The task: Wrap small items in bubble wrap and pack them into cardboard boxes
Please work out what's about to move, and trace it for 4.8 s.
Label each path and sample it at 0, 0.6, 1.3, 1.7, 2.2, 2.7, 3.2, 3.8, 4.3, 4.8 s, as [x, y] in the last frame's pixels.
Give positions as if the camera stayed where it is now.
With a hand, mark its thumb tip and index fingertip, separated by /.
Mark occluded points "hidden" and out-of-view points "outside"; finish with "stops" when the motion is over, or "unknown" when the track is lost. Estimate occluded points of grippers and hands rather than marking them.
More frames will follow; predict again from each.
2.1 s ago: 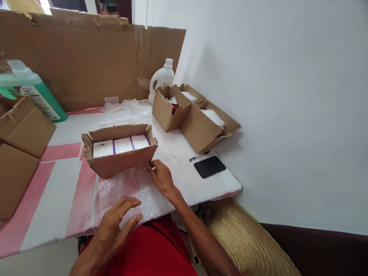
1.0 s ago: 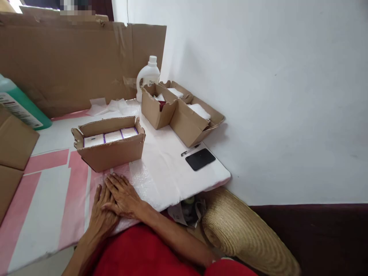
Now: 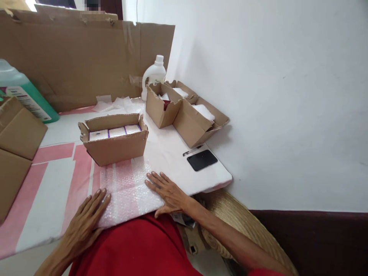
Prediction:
bubble wrap sheet: [127, 194] [126, 195] [126, 190] [126, 187] [125, 187] [124, 187] [131, 192] [130, 192] [126, 190] [126, 189]
left hand: [104, 223]/[110, 200] [97, 214]/[100, 209] [103, 202]/[101, 201] [124, 209]/[129, 196] [121, 207]/[127, 195] [108, 206]/[119, 201] [126, 219]/[128, 198] [121, 199]/[120, 200] [118, 199]/[115, 190] [119, 206]/[126, 198]
right hand: [154, 214]/[146, 183] [155, 193]/[152, 193] [151, 179]/[153, 187] [145, 183]/[147, 179] [137, 205]/[140, 181] [136, 202]/[137, 181] [138, 208]/[134, 208] [143, 202]/[142, 209] [138, 196]/[140, 205] [134, 209]/[133, 195]

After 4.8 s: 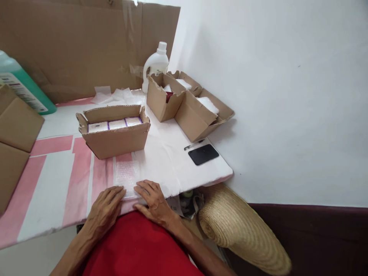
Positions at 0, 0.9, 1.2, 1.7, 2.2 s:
bubble wrap sheet: [127, 182] [124, 181] [129, 177] [113, 102] [118, 111]
left hand: [119, 200]/[126, 191] [128, 195]/[131, 180] [118, 185]/[132, 177] [106, 114]/[114, 109] [121, 126]/[125, 132]
right hand: [135, 203]/[133, 189] [128, 188]/[127, 173] [135, 184]/[133, 181] [127, 106]/[125, 113] [124, 126]/[128, 130]

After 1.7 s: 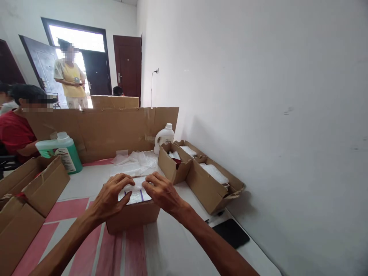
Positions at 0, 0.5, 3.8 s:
bubble wrap sheet: [138, 186] [139, 193] [200, 184]
left hand: [129, 191]/[136, 186] [138, 200]/[140, 205] [151, 200]/[142, 186]
right hand: [146, 184]/[144, 189] [141, 198]/[143, 202] unknown

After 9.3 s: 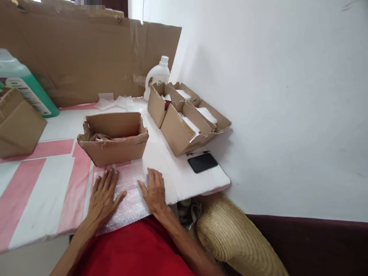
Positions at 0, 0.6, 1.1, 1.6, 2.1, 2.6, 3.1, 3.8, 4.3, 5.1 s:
bubble wrap sheet: [125, 199] [121, 200] [122, 201] [125, 202] [124, 196] [122, 196] [125, 201] [124, 197] [123, 192] [121, 188]
left hand: [123, 191]/[118, 173] [113, 188]/[117, 176] [114, 189]/[117, 176] [119, 187]/[119, 174] [121, 187]/[122, 171] [92, 200]/[88, 179] [103, 228]/[109, 204] [93, 213]/[97, 207] [99, 201]/[96, 194] [121, 206]/[121, 187]
right hand: [137, 182]/[142, 170] [136, 181]/[136, 189] [128, 192]/[135, 198] [137, 195]/[141, 197] [113, 190]/[118, 171] [152, 187]/[152, 168] [151, 214]/[143, 200] [153, 198]/[149, 201] [147, 187]/[149, 194] [117, 215]/[119, 192]

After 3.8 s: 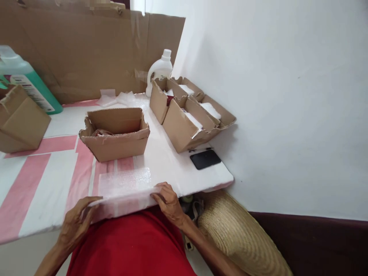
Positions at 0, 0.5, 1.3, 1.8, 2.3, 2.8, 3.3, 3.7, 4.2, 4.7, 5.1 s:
bubble wrap sheet: [125, 192] [125, 186] [123, 183] [123, 187] [135, 188] [136, 185] [134, 195] [135, 199] [137, 202] [135, 195] [133, 195]
left hand: [96, 206]/[100, 200] [101, 194]/[99, 188] [123, 200]/[123, 182] [106, 206]/[115, 196] [125, 209]/[131, 203] [128, 197]/[127, 196] [123, 187]/[123, 186] [131, 180]/[129, 183] [128, 185]/[124, 191] [127, 200]/[132, 199] [125, 213]/[126, 204]
right hand: [154, 193]/[151, 196] [149, 182]/[151, 190] [119, 208]/[120, 186] [135, 194]/[135, 176] [137, 203]/[131, 202] [148, 196]/[147, 203] [149, 208]/[144, 204] [151, 213]/[142, 203] [146, 213]/[140, 204] [145, 205]/[141, 204] [141, 200]/[144, 206]

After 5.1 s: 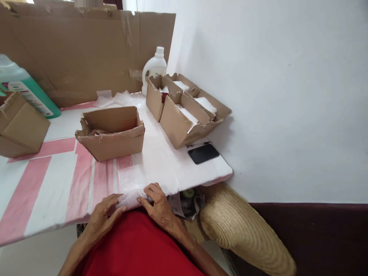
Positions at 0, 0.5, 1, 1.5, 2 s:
bubble wrap sheet: [131, 192] [131, 190] [132, 190] [124, 184] [127, 183]
left hand: [124, 209]/[125, 201] [125, 199]/[120, 204] [125, 207]/[130, 196] [115, 178]/[114, 172] [125, 193]/[123, 176]
right hand: [140, 196]/[143, 202] [142, 192]/[144, 193] [138, 207]/[137, 193] [129, 177]/[132, 172] [130, 194]/[126, 176]

